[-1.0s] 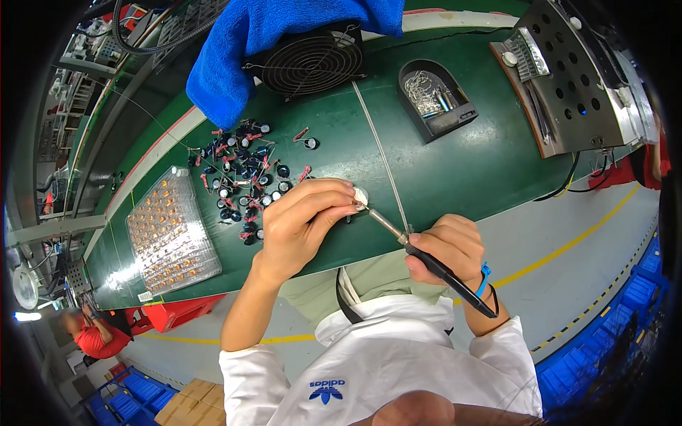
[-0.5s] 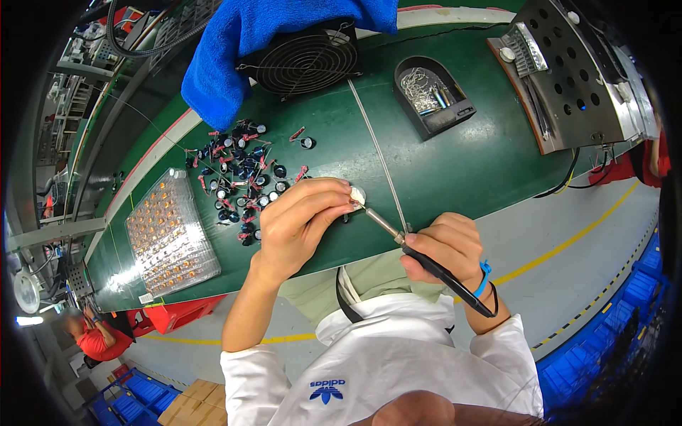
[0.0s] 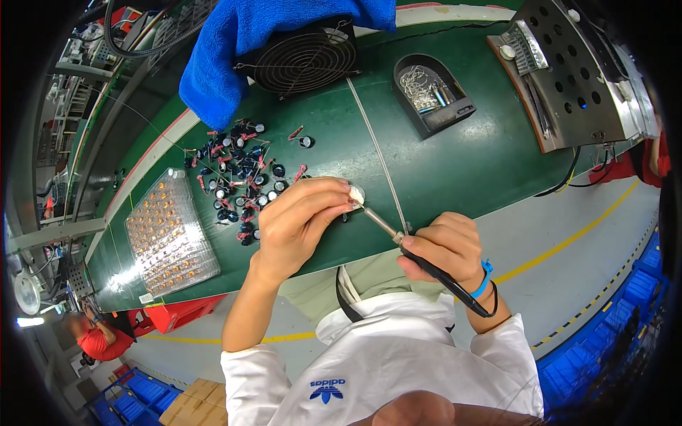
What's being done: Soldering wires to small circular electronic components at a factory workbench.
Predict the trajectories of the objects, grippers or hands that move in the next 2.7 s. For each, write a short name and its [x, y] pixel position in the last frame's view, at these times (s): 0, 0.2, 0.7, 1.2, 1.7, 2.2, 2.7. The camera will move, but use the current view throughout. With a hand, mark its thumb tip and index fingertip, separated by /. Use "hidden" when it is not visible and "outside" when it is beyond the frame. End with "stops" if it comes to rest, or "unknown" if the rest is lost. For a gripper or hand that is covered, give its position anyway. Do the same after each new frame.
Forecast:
black-handled soldering iron: [422, 261] [422, 259] [450, 230] [472, 171] [479, 176] [479, 187] [439, 219]
small round black component with wires: [345, 216] [346, 214] [344, 211] [246, 125] [192, 80] stops
small round black component with wires: hidden hidden hidden hidden hidden [172, 94] [275, 215]
left hand: [343, 205]/[341, 195] [344, 204]/[341, 195] [333, 203]/[329, 194] [163, 98]/[158, 94] [256, 59]/[260, 48] [170, 107]/[168, 94] [292, 207]/[285, 201]
right hand: [397, 254]/[404, 239] [396, 255]/[405, 238] [412, 227]/[434, 198] [456, 159]/[464, 131] [460, 166]/[471, 139] [460, 170]/[469, 141] [415, 204]/[413, 195]

